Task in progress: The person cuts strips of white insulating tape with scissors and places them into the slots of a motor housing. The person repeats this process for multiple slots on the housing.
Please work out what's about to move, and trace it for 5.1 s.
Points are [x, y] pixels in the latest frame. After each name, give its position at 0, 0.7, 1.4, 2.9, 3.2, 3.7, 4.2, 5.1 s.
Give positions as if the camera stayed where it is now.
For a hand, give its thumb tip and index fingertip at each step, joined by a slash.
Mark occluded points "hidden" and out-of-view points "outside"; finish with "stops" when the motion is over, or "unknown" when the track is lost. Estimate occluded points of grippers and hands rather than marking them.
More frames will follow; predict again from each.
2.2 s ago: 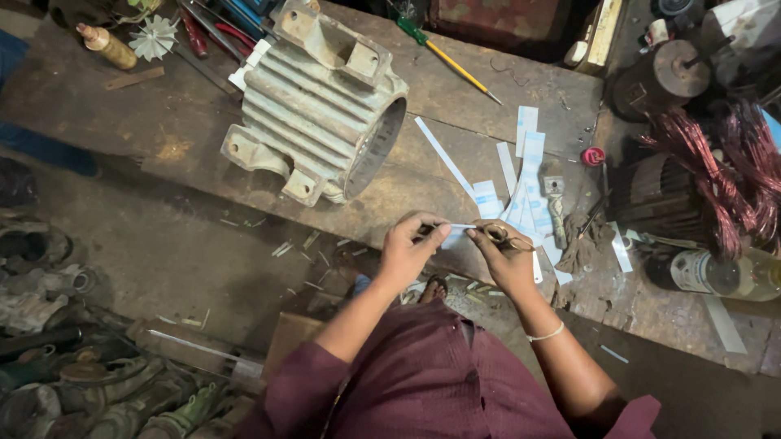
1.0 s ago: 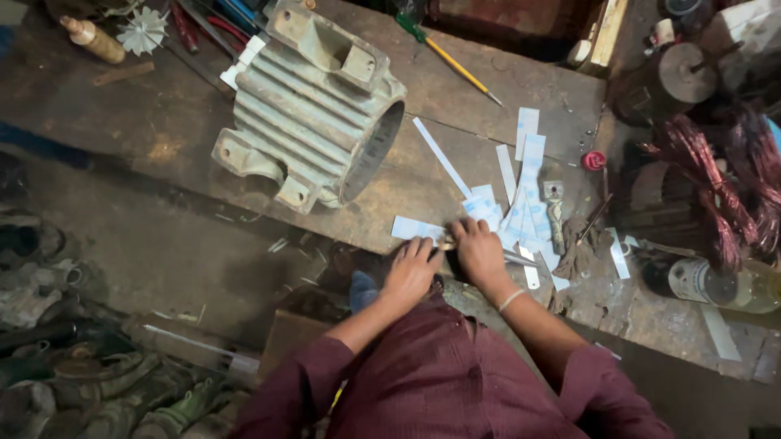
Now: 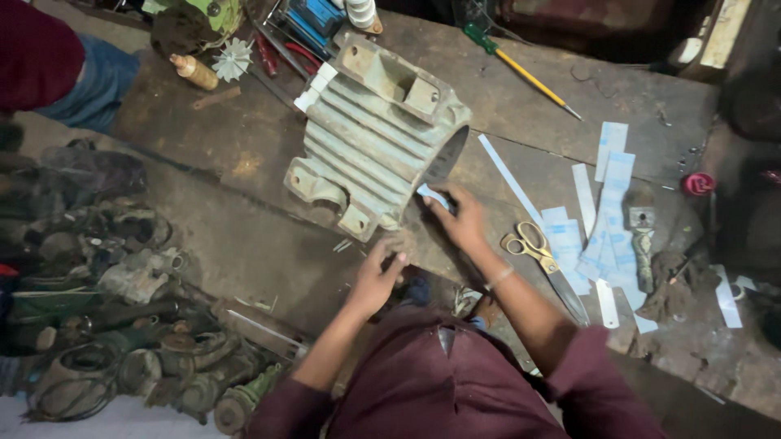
grey finned motor housing: [381, 140] [381, 140] [381, 140] [391, 158] [391, 164] [375, 161] [375, 168] [383, 194]
white and blue insulating strip: [565, 240] [565, 240] [565, 240] [565, 240] [565, 240] [565, 240] [568, 239] [510, 329]
left hand: [404, 256]/[401, 241] [372, 265]/[370, 253] [368, 261]/[366, 256] [328, 150]/[329, 144] [330, 132]/[321, 123] [305, 144]/[309, 155] [295, 143]/[298, 145] [506, 327]/[515, 321]
right hand: [428, 200]/[434, 188] [423, 207]/[425, 199] [420, 203]/[425, 196] [409, 207]/[421, 227] [403, 214]/[413, 235] [551, 225]/[561, 206] [575, 242]/[574, 219] [528, 353]/[532, 341]

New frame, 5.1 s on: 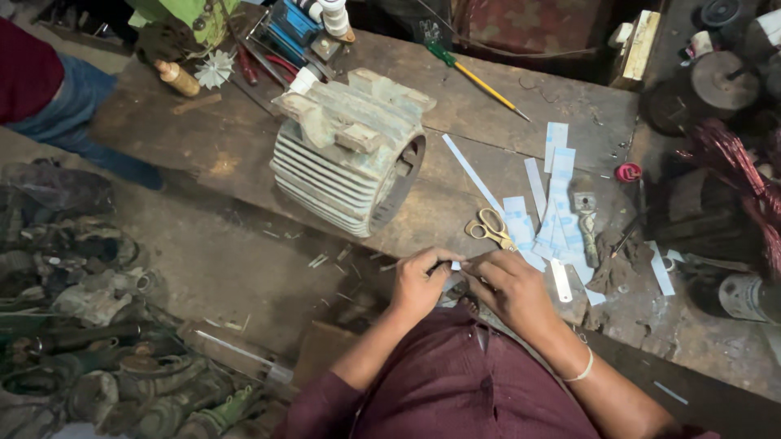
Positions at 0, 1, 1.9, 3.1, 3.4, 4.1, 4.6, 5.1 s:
white and blue insulating strip: [454, 266] [401, 242] [410, 263] [446, 326] [457, 286] [423, 221] [425, 220] hidden
left hand: [451, 268]/[458, 259] [432, 252]/[434, 245] [443, 251]/[444, 241] [466, 276]/[462, 269] [470, 268]/[468, 261] [454, 258]/[450, 237] [444, 267]/[452, 242] [454, 243]/[467, 233]
right hand: [470, 284]/[472, 270] [450, 259]/[455, 253] [456, 272]/[459, 256] [481, 280]/[484, 273] [484, 265]/[486, 264] [467, 238]/[471, 227] [470, 236]/[468, 227] [479, 221]/[486, 225]

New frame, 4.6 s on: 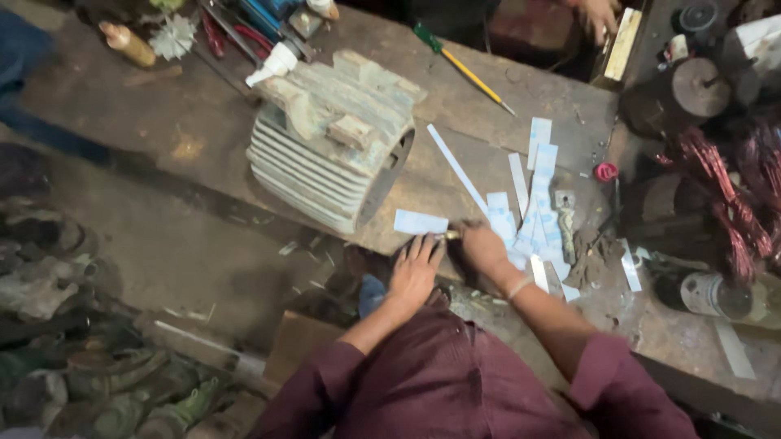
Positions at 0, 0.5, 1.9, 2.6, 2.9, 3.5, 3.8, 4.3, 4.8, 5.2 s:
gold-handled scissors: [486, 246] [497, 239] [490, 237] [505, 241] [495, 233] stops
white and blue insulating strip: [421, 223] hidden [429, 228] [416, 241] [437, 228] [379, 189] hidden hidden hidden hidden
left hand: [430, 268]/[439, 243] [444, 246]/[458, 236] [448, 264]/[451, 243] [448, 244]/[459, 233] [422, 225]/[423, 216] [352, 251]/[349, 244] [346, 249]/[342, 243] [321, 234]/[317, 229] [252, 172]/[254, 177] [278, 154]/[275, 142]
right hand: [456, 237]/[453, 227] [465, 222]/[471, 226] [471, 226]/[469, 217] [477, 224]/[489, 208] [438, 249]/[446, 218] [369, 187]/[373, 179] [366, 182]/[370, 170] [371, 190]/[372, 176] [373, 191]/[374, 180] [378, 185]/[376, 168]

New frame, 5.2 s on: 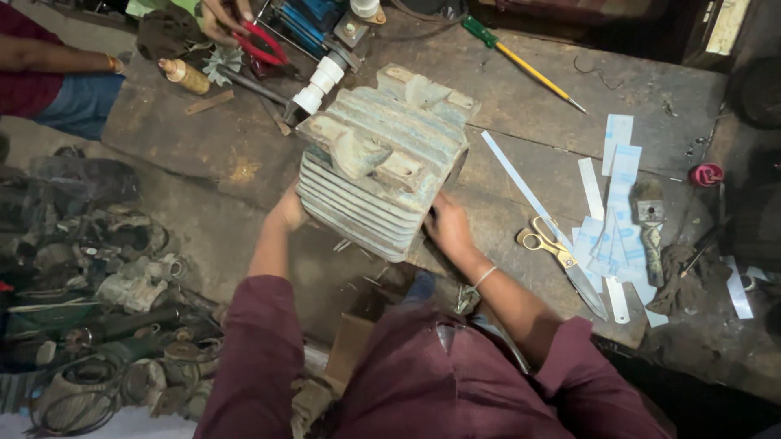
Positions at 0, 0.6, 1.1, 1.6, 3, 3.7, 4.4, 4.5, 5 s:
grey finned motor housing: [383, 167] [379, 176] [372, 226] stops
white and blue insulating strip: [588, 239] [594, 250] [599, 260] [506, 344] [531, 396] [518, 343] [510, 367] [511, 364] [520, 368]
left hand: [320, 185]/[318, 167] [291, 181]/[309, 175] [317, 293]/[334, 281] [494, 349]/[501, 326] [513, 374]/[510, 361] [498, 362]/[491, 327] [504, 352]/[507, 346] [509, 353]/[509, 345] [512, 350]/[507, 336]
right hand: [424, 213]/[422, 195] [539, 231]/[556, 208] [632, 248]/[627, 241] [526, 341]/[528, 320] [547, 370]/[545, 367] [542, 341]/[555, 321] [528, 377]/[535, 363] [530, 362]/[541, 356] [535, 349]/[539, 342]

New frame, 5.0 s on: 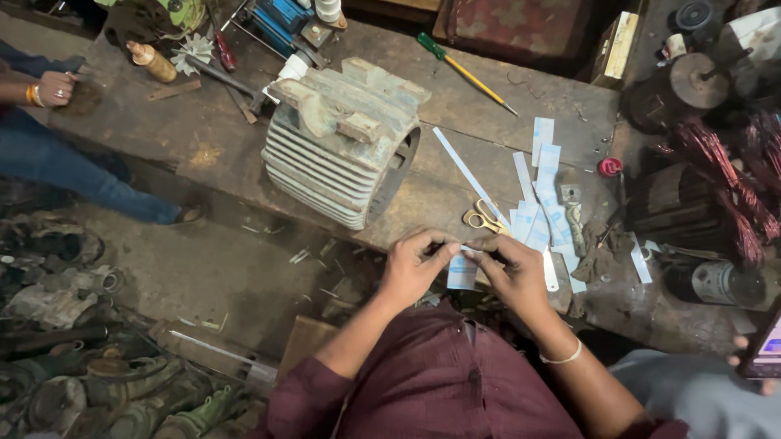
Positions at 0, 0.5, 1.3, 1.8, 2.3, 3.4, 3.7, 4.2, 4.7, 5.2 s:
gold-handled scissors: [499, 228] [499, 228] [491, 241] [503, 238] [514, 239] [505, 259] [500, 232] [510, 225] stops
white and blue insulating strip: [463, 270] [422, 210] [430, 222] [463, 231] [465, 239] [436, 231] [441, 229] [450, 224] [416, 229] [391, 192]
left hand: [456, 246]/[451, 241] [453, 228]/[455, 222] [440, 265]/[450, 241] [462, 258]/[469, 251] [464, 229]/[461, 224] [448, 267]/[453, 253] [442, 247]/[455, 233] [454, 240]/[444, 227] [406, 222]/[407, 217] [363, 240]/[360, 234]
right hand: [474, 254]/[476, 247] [485, 229]/[496, 207] [466, 240]/[462, 226] [475, 233]/[478, 242] [481, 235]/[487, 231] [479, 245]/[473, 232] [479, 230]/[496, 218] [459, 214]/[457, 208] [421, 242]/[421, 213] [384, 192]/[386, 184]

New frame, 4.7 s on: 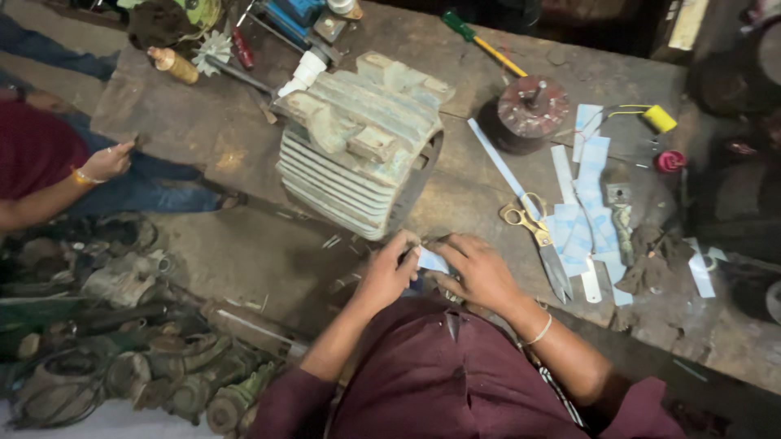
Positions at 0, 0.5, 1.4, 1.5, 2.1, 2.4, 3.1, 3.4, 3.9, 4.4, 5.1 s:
grey finned motor housing: [361, 148] [361, 148] [361, 148] [361, 148] [368, 157] [370, 156] [360, 176] stops
white and blue insulating strip: [431, 260] [410, 203] [411, 200] hidden hidden hidden hidden hidden hidden hidden hidden
white and blue insulating strip: [570, 232] [570, 232] [570, 232] [570, 232] [570, 232] [570, 232] [570, 232] [570, 232] [475, 261] [507, 248] [511, 246]
left hand: [420, 251]/[422, 242] [376, 268]/[374, 258] [346, 261]/[344, 252] [323, 239]/[324, 239] [300, 171]/[313, 171] [300, 168]/[312, 169] [258, 221]/[272, 211] [373, 307]/[372, 297] [464, 275]/[477, 269] [489, 304]/[484, 279] [496, 304]/[494, 295]
right hand: [435, 275]/[435, 245] [401, 203]/[404, 194] [406, 209]/[410, 199] [404, 208]/[407, 196] [409, 202]/[407, 185] [409, 200]/[407, 183] [567, 239]/[572, 210] [568, 243]/[568, 231] [481, 292]/[485, 270] [507, 308]/[525, 268] [514, 305]/[527, 306]

